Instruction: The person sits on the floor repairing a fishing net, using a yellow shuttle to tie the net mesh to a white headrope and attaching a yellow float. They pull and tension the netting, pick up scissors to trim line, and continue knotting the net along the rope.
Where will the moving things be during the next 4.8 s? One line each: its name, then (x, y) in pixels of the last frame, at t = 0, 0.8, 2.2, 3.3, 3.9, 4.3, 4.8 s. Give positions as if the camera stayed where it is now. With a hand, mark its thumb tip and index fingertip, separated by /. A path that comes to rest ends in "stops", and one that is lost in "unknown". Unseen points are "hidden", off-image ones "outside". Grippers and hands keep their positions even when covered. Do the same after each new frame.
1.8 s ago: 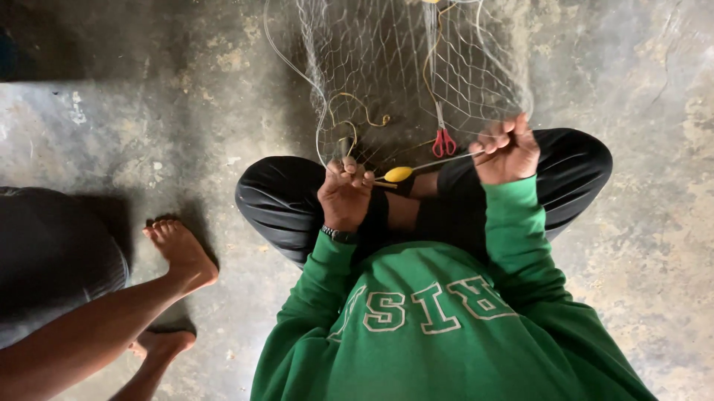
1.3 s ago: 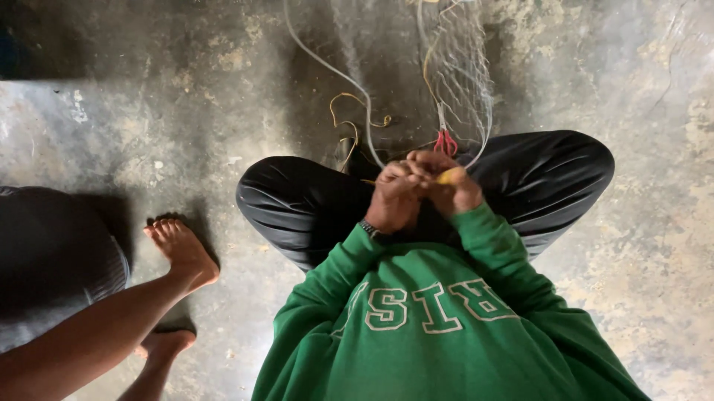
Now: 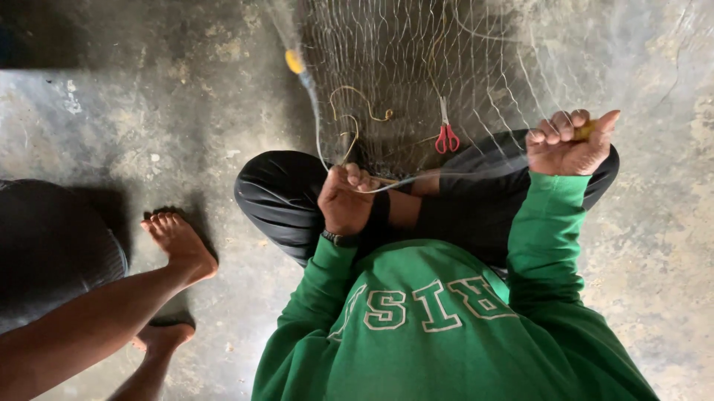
fishing net with white headrope: (430, 89) (385, 78) (425, 76) (448, 71) (410, 77) (415, 72) (425, 74)
yellow oval float: (585, 130) (479, 11) (582, 95) hidden hidden hidden outside
yellow oval float: (293, 61) (311, 63) (285, 61) (311, 92) (294, 143) (295, 153) (312, 153)
left hand: (335, 172)/(343, 187) (351, 163)/(360, 176) (308, 156)/(325, 161) (332, 156)/(333, 153) (280, 153)/(306, 142) (291, 152)/(307, 149) (316, 152)/(300, 142)
right hand: (615, 117)/(575, 124) (513, 137)/(494, 141) (566, 103)/(552, 106) (509, 131)/(491, 144) (541, 121)/(521, 131) (566, 117)/(545, 124) (607, 111)/(584, 118)

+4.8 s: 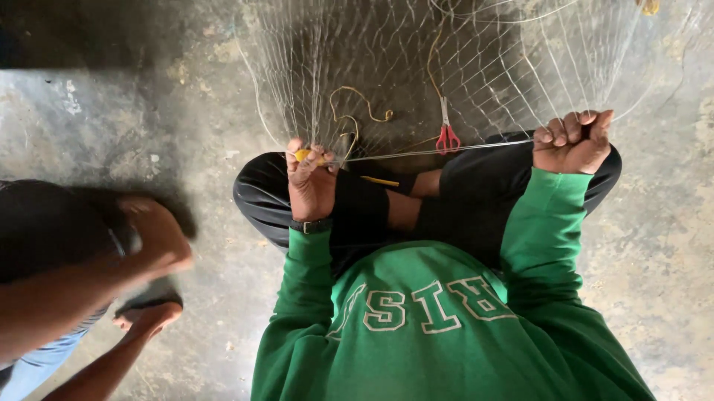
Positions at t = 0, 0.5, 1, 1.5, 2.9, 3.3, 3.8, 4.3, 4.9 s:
fishing net with white headrope: (424, 78) (417, 78) (412, 78) (436, 79) (432, 83) (430, 99) (422, 109) (420, 120) (413, 129)
yellow oval float: (310, 157) (346, 166) (415, 166) (432, 176) (416, 182) (399, 202) (401, 221) (403, 226) (399, 230)
left hand: (314, 156)/(299, 146) (334, 166)/(334, 159) (405, 161)/(399, 167) (396, 153)/(401, 160) (374, 158)/(392, 159) (361, 176)/(373, 175) (362, 192)/(371, 202) (365, 194)/(375, 201) (361, 195)/(368, 205)
right hand: (608, 115)/(585, 122) (610, 114)/(587, 115) (467, 157)/(444, 149) (462, 160)/(444, 171) (489, 164)/(465, 169) (511, 169)/(498, 166) (488, 164)/(475, 166) (492, 168)/(477, 170) (478, 169)/(465, 172)

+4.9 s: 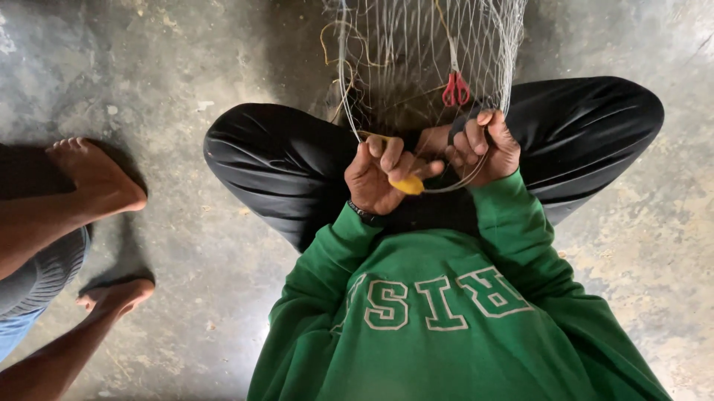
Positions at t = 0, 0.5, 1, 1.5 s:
fishing net with white headrope: (426, 61) (428, 59) (419, 62) (399, 61)
left hand: (361, 144)/(372, 153) (357, 146)/(372, 156) (345, 158)/(371, 154) (346, 159)/(361, 167)
right hand: (498, 118)/(483, 120) (496, 118)/(480, 123) (496, 135)/(470, 129) (456, 88)/(462, 78)

